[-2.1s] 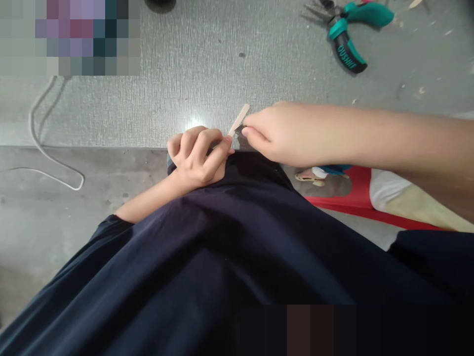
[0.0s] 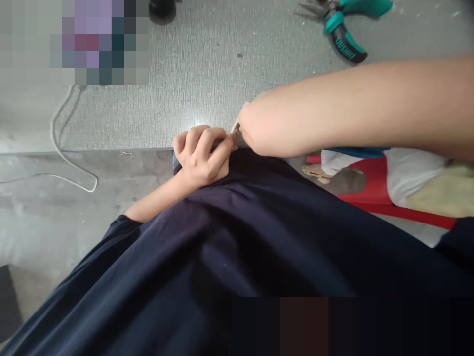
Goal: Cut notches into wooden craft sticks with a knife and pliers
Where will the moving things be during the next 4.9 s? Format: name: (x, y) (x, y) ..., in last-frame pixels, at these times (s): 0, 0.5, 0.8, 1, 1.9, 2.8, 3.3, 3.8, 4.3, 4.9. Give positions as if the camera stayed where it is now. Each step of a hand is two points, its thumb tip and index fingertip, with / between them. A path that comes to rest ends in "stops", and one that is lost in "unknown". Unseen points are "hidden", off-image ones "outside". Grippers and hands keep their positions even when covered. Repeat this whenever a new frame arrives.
notched wooden craft stick: (237, 123) (244, 88) (255, 54) (261, 44) (250, 59) (255, 56) (258, 57) (261, 59) (261, 50) (265, 55)
blue utility knife: hidden (250, 118) (298, 104) (279, 124) (277, 135) (277, 138) (279, 138) (284, 140) (283, 138) (281, 137)
left hand: (228, 146)/(226, 146) (228, 109)/(230, 113) (227, 74)/(233, 68) (233, 71)/(240, 79) (244, 86)/(240, 102) (246, 89)/(235, 100) (248, 91)/(238, 100) (253, 82)/(233, 106) (253, 77)/(237, 102) (249, 86)/(243, 101)
right hand: (243, 123)/(264, 132) (244, 120)/(244, 115) (275, 44)/(257, 74) (264, 70)/(249, 72) (249, 110)/(257, 109) (245, 102)/(256, 107) (248, 102)/(255, 108) (253, 95)/(254, 113) (257, 98)/(254, 109) (255, 100)/(255, 108)

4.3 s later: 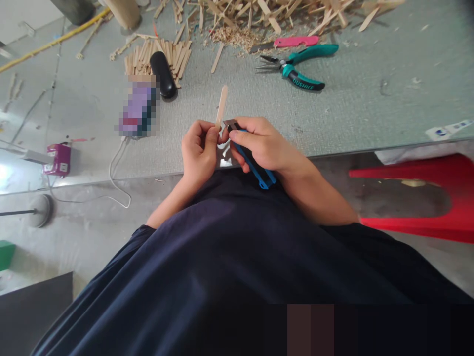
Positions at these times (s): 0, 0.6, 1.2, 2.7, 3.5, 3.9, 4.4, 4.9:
notched wooden craft stick: (221, 108) (223, 110) (226, 113) (224, 109) (225, 109) (227, 107) (223, 108) (222, 132)
blue utility knife: (251, 158) (250, 158) (249, 159) (245, 158) (246, 158) (247, 157) (246, 154) (248, 146)
left hand: (216, 124)/(217, 137) (215, 129)/(220, 136) (216, 125)/(214, 140) (224, 128)/(220, 140) (225, 127)/(223, 138) (225, 123)/(223, 137) (209, 105)/(212, 133) (207, 120)/(209, 133)
right hand: (224, 135)/(224, 142) (224, 136)/(224, 141) (221, 138)/(224, 143) (217, 137)/(226, 143) (219, 135)/(225, 142) (216, 135)/(227, 142) (217, 138)/(230, 140) (223, 131)/(234, 126)

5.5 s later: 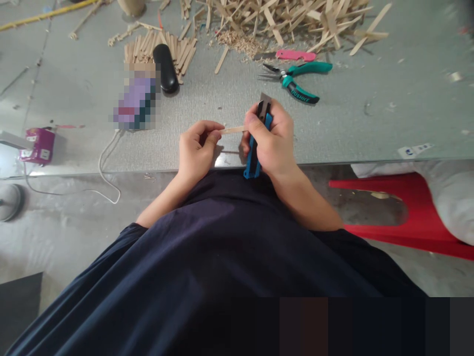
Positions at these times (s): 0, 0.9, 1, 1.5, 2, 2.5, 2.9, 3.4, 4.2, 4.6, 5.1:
notched wooden craft stick: (233, 130) (204, 26) outside (225, 49) (219, 64) (222, 59) (221, 63) (223, 66) (225, 68) (224, 64) (219, 63)
blue utility knife: (256, 140) (247, 102) stops
teal-handled needle-nose pliers: (289, 77) (289, 77) (289, 77) (293, 76) (291, 64) (271, 67) (268, 64) (265, 71) (265, 66) (261, 75) (260, 79)
left hand: (216, 133)/(221, 131) (205, 50)/(206, 57) (206, 32)/(205, 41) (217, 72)/(217, 74) (221, 78)/(215, 70) (229, 85)/(214, 25) (231, 80)/(218, 45) (232, 77)/(219, 43) (228, 74)/(222, 38) (231, 77)/(221, 34) (224, 62)/(218, 44)
right hand: (245, 105)/(246, 120) (238, 95)/(244, 77) (260, 81)/(267, 62) (287, 92)/(294, 80) (278, 85)/(284, 78) (257, 81)/(253, 72) (257, 79)/(247, 66) (255, 88)/(243, 68) (253, 82)/(243, 62) (250, 92)/(248, 77) (251, 95)/(257, 85)

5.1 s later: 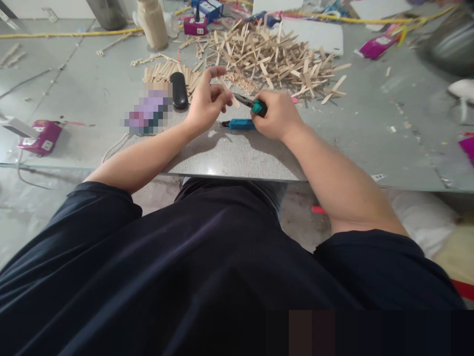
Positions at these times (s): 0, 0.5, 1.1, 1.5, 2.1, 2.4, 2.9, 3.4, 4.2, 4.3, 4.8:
notched wooden craft stick: (226, 91) (238, 76) (238, 73) (233, 76) (225, 80) (230, 96) (237, 99) (238, 88) (242, 106) stops
teal-handled needle-nose pliers: (258, 107) (263, 102) (266, 95) (260, 97) (253, 106) (257, 107) (260, 106) (262, 102) (260, 109) stops
left hand: (230, 91)/(226, 77) (231, 85)/(224, 103) (233, 84)/(231, 99) (238, 85)/(231, 100) (235, 87)/(232, 103) (223, 69)/(221, 87) (226, 81)/(221, 87) (223, 78)/(217, 86) (233, 91)/(223, 98) (231, 92)/(223, 99) (228, 94)/(224, 98)
right hand: (249, 119)/(254, 112) (245, 110)/(255, 110) (253, 107)/(255, 98) (250, 110)/(251, 99) (243, 114)/(247, 110) (244, 116)/(250, 113) (243, 116)/(250, 112) (251, 111)/(256, 107) (245, 121)/(249, 114) (244, 122)/(250, 116) (246, 122)/(259, 116)

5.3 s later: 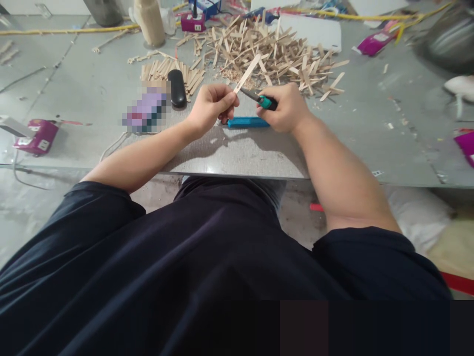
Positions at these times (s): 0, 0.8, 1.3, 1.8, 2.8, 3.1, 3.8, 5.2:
notched wooden craft stick: (247, 73) hidden hidden hidden (221, 61) (233, 68) (248, 78) (258, 89)
plain wooden craft stick: hidden (226, 87) (226, 87) (235, 87) (250, 79) (245, 84) (249, 88) (243, 95)
left hand: (240, 92)/(233, 107) (217, 92)/(209, 86) (223, 96)/(214, 90) (220, 96)/(215, 93) (231, 83)/(220, 95) (237, 84)/(224, 105) (241, 96)/(230, 112) (248, 98)/(238, 109)
right hand: (248, 115)/(261, 112) (251, 114)/(267, 101) (249, 122)/(263, 105) (246, 113)/(258, 99) (243, 88)/(251, 98) (245, 88)/(246, 96) (240, 87)/(237, 99) (241, 96)/(244, 110)

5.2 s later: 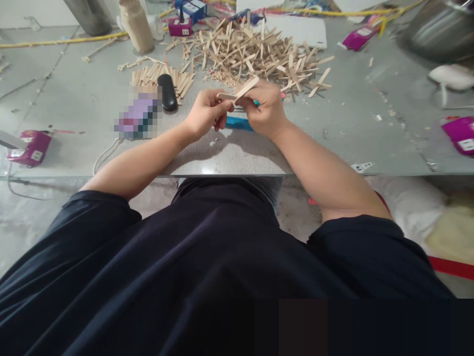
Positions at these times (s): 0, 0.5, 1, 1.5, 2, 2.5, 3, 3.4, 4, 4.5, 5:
notched wooden craft stick: (245, 90) (242, 83) (232, 71) hidden hidden hidden hidden (215, 140) (200, 102) (197, 122) (197, 122)
plain wooden craft stick: (230, 97) (235, 94) (251, 72) (234, 71) (235, 74) (231, 89) (271, 42) (246, 65) (230, 94) (236, 99) (224, 116)
left hand: (236, 99)/(228, 110) (232, 96)/(228, 109) (223, 87)/(219, 97) (223, 90)/(221, 98) (224, 92)/(221, 100) (225, 95)/(222, 102) (219, 96)/(216, 102) (199, 139)/(200, 137) (183, 112)/(187, 110) (192, 111)/(183, 114) (193, 105)/(198, 105)
right hand: (229, 98)/(234, 111) (231, 96)/(235, 106) (255, 71)/(251, 89) (246, 79)/(238, 94) (233, 86)/(235, 100) (227, 94)/(234, 108) (276, 53)/(258, 74) (251, 67)/(248, 88) (226, 134)/(242, 111) (230, 131)/(246, 113) (229, 121)/(236, 121)

